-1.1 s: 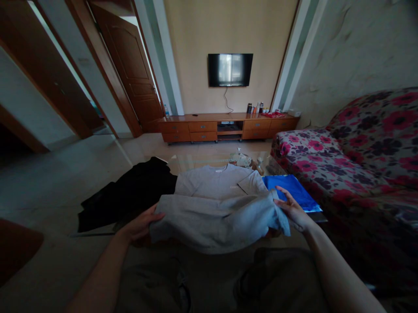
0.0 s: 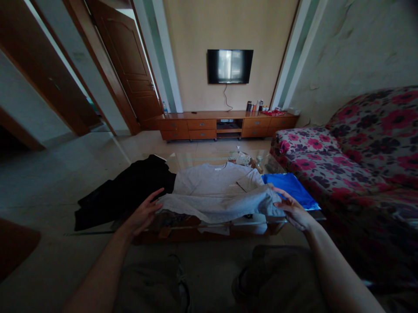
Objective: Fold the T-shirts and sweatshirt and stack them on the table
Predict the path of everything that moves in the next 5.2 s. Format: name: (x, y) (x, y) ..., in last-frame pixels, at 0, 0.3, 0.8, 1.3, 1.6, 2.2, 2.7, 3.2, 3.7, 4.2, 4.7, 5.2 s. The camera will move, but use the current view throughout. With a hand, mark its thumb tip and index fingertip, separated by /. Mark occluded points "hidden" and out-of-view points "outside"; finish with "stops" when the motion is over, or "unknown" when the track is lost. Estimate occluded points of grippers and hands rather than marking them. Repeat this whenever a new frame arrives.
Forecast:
grey T-shirt: (217, 195) (217, 196) (218, 194) (218, 196) (218, 194) (218, 196) (219, 189) (218, 191) (219, 195) (218, 208) (217, 207) (218, 199)
left hand: (163, 206)/(163, 191) (162, 206)/(165, 195) (166, 206)/(164, 192) (164, 200)/(162, 203) (158, 196)/(159, 198) (167, 209)/(169, 203) (154, 196)/(154, 197) (154, 196)/(154, 197) (161, 207)/(155, 206) (129, 231)/(134, 227) (130, 217)/(132, 218) (172, 187)/(171, 188)
right hand: (277, 206)/(274, 191) (276, 203)/(273, 199) (276, 203)/(274, 190) (281, 197)/(285, 202) (284, 195)/(288, 199) (277, 197)/(277, 200) (285, 193)/(284, 195) (283, 195)/(281, 196) (281, 197)/(282, 198) (304, 221)/(300, 220) (293, 206)/(292, 207) (265, 183)/(268, 184)

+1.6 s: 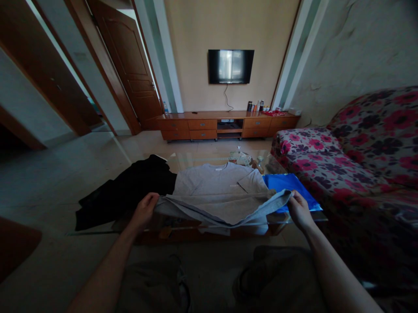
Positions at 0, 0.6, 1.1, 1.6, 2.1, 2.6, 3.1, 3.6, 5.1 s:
grey T-shirt: (219, 195) (219, 197) (220, 189) (219, 191) (220, 195) (219, 209) (218, 208) (219, 198) (219, 198)
left hand: (159, 196)/(160, 199) (168, 209)/(170, 203) (155, 196)/(155, 197) (155, 196)/(155, 197) (162, 207)/(156, 206) (130, 231)/(135, 228) (131, 217)/(133, 218) (173, 187)/(171, 188) (167, 216)/(158, 222)
right hand: (286, 196)/(290, 200) (279, 197)/(279, 201) (286, 194)/(285, 195) (285, 195)/(283, 197) (283, 197)/(283, 199) (306, 222)/(302, 221) (295, 207)/(294, 208) (266, 183)/(270, 185) (272, 201)/(282, 212)

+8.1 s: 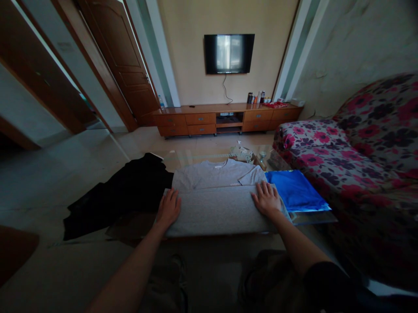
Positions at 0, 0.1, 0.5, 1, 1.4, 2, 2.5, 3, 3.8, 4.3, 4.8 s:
left hand: (179, 199)/(178, 192) (179, 198)/(178, 192) (215, 219)/(218, 207) (205, 233)/(217, 213) (208, 234)/(218, 214) (190, 227)/(204, 210) (163, 231)/(175, 207) (167, 218)/(173, 208) (182, 174)/(179, 169) (184, 175)/(184, 172) (184, 169)/(177, 165)
right hand: (255, 194)/(259, 185) (255, 193)/(260, 184) (215, 227)/(214, 210) (223, 229)/(215, 214) (222, 228)/(216, 214) (252, 220)/(243, 207) (274, 225)/(270, 217) (271, 209)/(268, 207) (255, 167)/(256, 163) (253, 169)/(253, 165) (249, 165)/(250, 162)

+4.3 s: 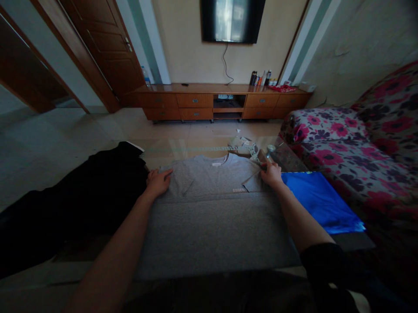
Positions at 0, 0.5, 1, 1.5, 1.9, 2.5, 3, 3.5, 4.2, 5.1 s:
grey T-shirt: (217, 215) (217, 215) (219, 219) (220, 247) (219, 247) (223, 252) (224, 246) (222, 236) (220, 232) (216, 230)
left hand: (170, 176)/(171, 171) (169, 168)/(160, 162) (166, 171)/(167, 168) (121, 243)/(128, 235) (157, 259)/(163, 245) (175, 286)/(183, 279) (174, 271)/(177, 269) (136, 221)/(133, 221) (147, 208)/(149, 201) (143, 209)/(139, 198)
right hand: (263, 171)/(263, 165) (259, 166)/(260, 161) (265, 164)/(263, 161) (311, 228)/(307, 225) (278, 251)/(269, 230) (285, 269)/(274, 261) (280, 261)/(270, 256) (304, 207)/(300, 208) (289, 200)/(282, 192) (295, 204)/(299, 196)

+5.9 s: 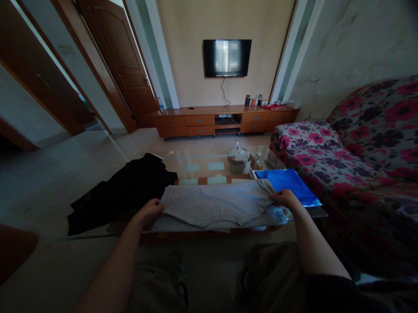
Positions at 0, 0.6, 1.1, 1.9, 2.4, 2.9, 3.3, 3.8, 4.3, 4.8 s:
left hand: (167, 206)/(164, 205) (204, 204)/(206, 192) (216, 207)/(218, 201) (206, 226)/(209, 225) (212, 200)/(213, 189) (187, 198)/(184, 188) (171, 192)/(165, 190) (172, 192)/(167, 191) (172, 192)/(167, 192) (172, 191)/(161, 193)
right hand: (268, 197)/(273, 198) (239, 205)/(241, 187) (225, 201)/(222, 191) (236, 226)/(234, 224) (221, 201)/(221, 189) (251, 190)/(256, 181) (265, 184)/(268, 186) (269, 181)/(269, 183) (264, 182)/(263, 175) (259, 185)/(261, 180)

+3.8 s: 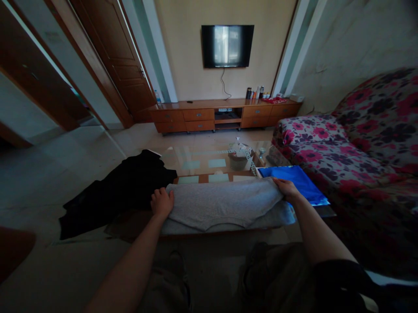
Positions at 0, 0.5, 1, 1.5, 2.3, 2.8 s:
left hand: (171, 192)/(165, 191) (171, 192)/(165, 191) (171, 191)/(160, 192) (188, 194)/(185, 185) (176, 193)/(172, 184) (169, 200)/(156, 199)
right hand: (274, 179)/(274, 181) (270, 180)/(269, 172) (263, 183)/(265, 177) (246, 188)/(248, 177) (261, 185)/(266, 178) (258, 185)/(261, 178)

